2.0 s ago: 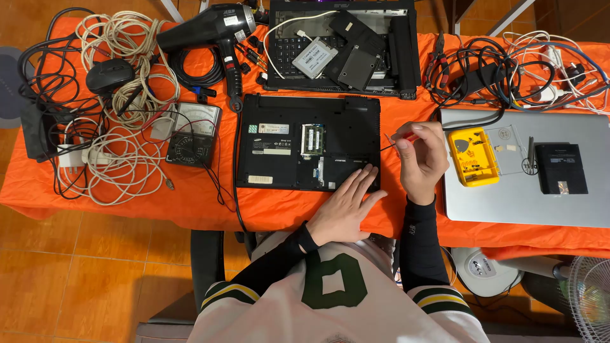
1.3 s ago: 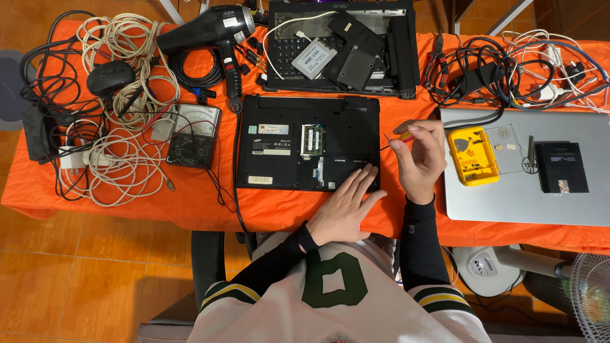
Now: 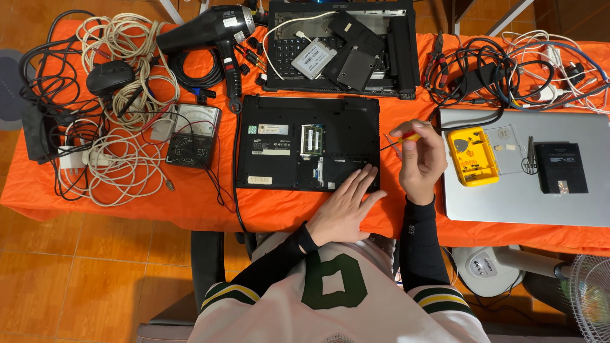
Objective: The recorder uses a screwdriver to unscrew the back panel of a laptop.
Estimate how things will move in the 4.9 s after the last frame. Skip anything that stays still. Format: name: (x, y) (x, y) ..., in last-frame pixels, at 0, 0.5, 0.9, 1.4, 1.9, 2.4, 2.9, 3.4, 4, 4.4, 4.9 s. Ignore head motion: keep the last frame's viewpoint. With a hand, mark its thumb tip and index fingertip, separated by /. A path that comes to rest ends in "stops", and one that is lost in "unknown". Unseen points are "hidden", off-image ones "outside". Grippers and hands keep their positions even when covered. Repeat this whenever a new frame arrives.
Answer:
red and yellow screwdriver: (398, 142) (397, 143) (397, 144) (394, 139) (385, 136) (389, 139) (394, 142) (396, 139) (397, 133) (397, 130) (396, 127)
left hand: (370, 232)/(383, 188) (371, 233)/(384, 189) (371, 237)/(385, 192) (370, 238)/(384, 195) (371, 235)/(383, 190) (372, 238)/(385, 194) (387, 225)/(377, 188) (386, 217)/(375, 188) (385, 195)/(372, 181) (381, 193)/(370, 183) (375, 188)/(368, 181)
right hand: (404, 139)/(413, 123) (393, 143)/(405, 132) (398, 143)/(408, 128) (399, 138)/(406, 119) (392, 129)/(393, 111) (396, 131)/(397, 112) (392, 140)/(399, 121) (395, 134)/(402, 115) (392, 129)/(404, 106) (405, 123)/(414, 97) (402, 121)/(411, 91)

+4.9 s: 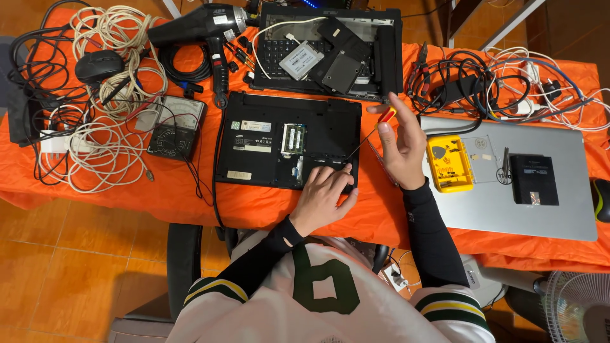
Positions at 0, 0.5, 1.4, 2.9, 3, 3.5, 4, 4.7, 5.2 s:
right hand: (379, 125)/(388, 95) (377, 125)/(390, 99) (370, 126)/(384, 102) (374, 127)/(383, 111) (373, 127)/(382, 112) (371, 125)/(384, 101) (372, 126)/(383, 104) (370, 129)/(382, 108) (371, 134)/(383, 116)

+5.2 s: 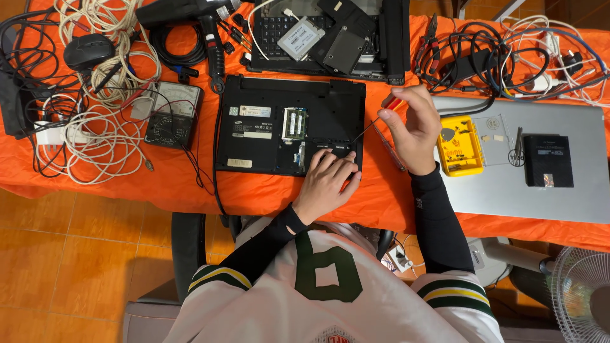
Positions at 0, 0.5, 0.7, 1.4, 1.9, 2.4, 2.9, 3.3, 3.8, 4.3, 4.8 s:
red and yellow screwdriver: (378, 117) (380, 114) (383, 114) (470, 107) (575, 164) (552, 182) (547, 190) (551, 198) (551, 206) (550, 209) (564, 219)
left hand: (357, 175)/(352, 171) (356, 173)/(351, 170) (356, 172)/(350, 170) (357, 173)/(353, 172) (366, 177)/(361, 173) (366, 178)/(362, 175) (367, 184)/(363, 180) (364, 190)/(361, 185) (364, 191)/(361, 185) (364, 191)/(361, 184) (323, 179)/(319, 170)
right hand: (379, 112)/(393, 92) (384, 108)/(395, 86) (386, 107)/(399, 85) (498, 97)/(535, 80) outside (582, 188)/outside (580, 194)/outside (580, 203)/outside (580, 213)/outside (583, 220)/outside (598, 232)/outside

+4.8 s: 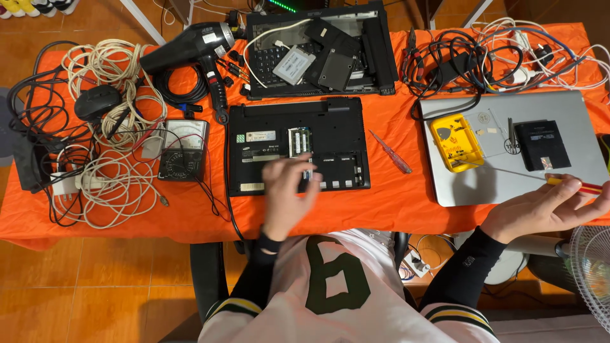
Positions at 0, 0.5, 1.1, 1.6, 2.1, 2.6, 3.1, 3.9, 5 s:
red and yellow screwdriver: (545, 179) (521, 150) (573, 185) (446, 186) (411, 177) (401, 182) (414, 188) (415, 191) (410, 193)
left hand: (315, 176)/(309, 168) (245, 163)/(219, 148) (283, 184)/(246, 142) (269, 206)/(228, 165) (279, 204)/(248, 178) (278, 208)/(247, 181) (275, 210)/(247, 183) (235, 218)/(244, 231) (224, 213)/(225, 206)
right hand: (578, 184)/outside (555, 155)/(589, 155) outside (475, 182)/(505, 172) (442, 174)/(458, 164) (428, 173)/(437, 159) (447, 176)/(445, 165) (446, 178)/(444, 164) (441, 198)/(438, 191)

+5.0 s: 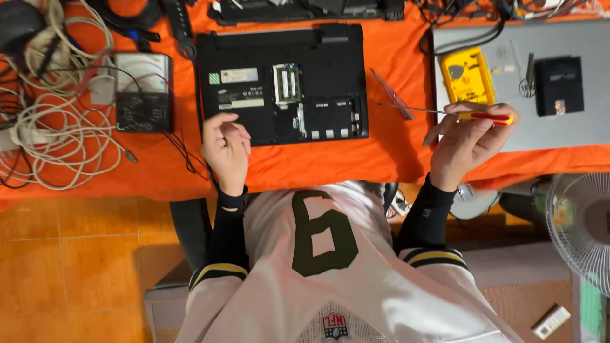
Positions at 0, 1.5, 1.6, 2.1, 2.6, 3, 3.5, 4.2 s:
red and yellow screwdriver: (452, 113) (398, 134) (398, 134) (399, 138) (395, 139) (395, 139) (402, 131) (394, 131)
left hand: (232, 125)/(233, 117) (205, 131)/(236, 145) (205, 135)/(236, 145) (207, 137)/(239, 171) (213, 133)/(241, 173) (212, 132)/(243, 176) (214, 131)/(247, 174) (202, 136)/(239, 166)
right hand: (491, 120)/(485, 113) (406, 130)/(426, 118) (409, 131)/(429, 119) (411, 137)/(431, 123) (405, 143)/(423, 123) (401, 145)/(421, 127) (411, 130)/(422, 119) (394, 130)/(407, 116)

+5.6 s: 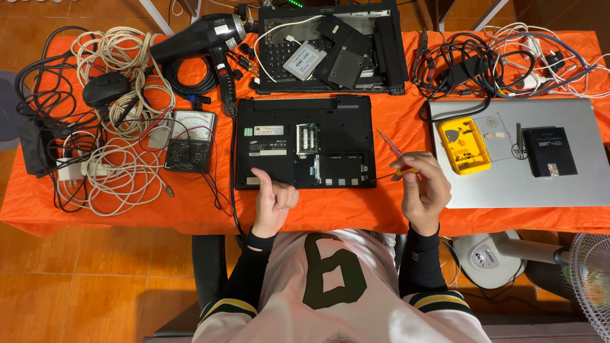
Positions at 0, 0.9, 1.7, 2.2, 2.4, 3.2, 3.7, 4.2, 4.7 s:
left hand: (251, 174)/(269, 206) (366, 229)/(358, 190) (351, 212)/(365, 187) stops
right hand: (404, 168)/(406, 157) (383, 167)/(398, 157) (383, 165)/(398, 157) (383, 170)/(396, 159) (386, 168)/(401, 162) (387, 168)/(400, 161) (380, 172)/(397, 162) (395, 169)/(403, 158) (386, 171)/(400, 161)

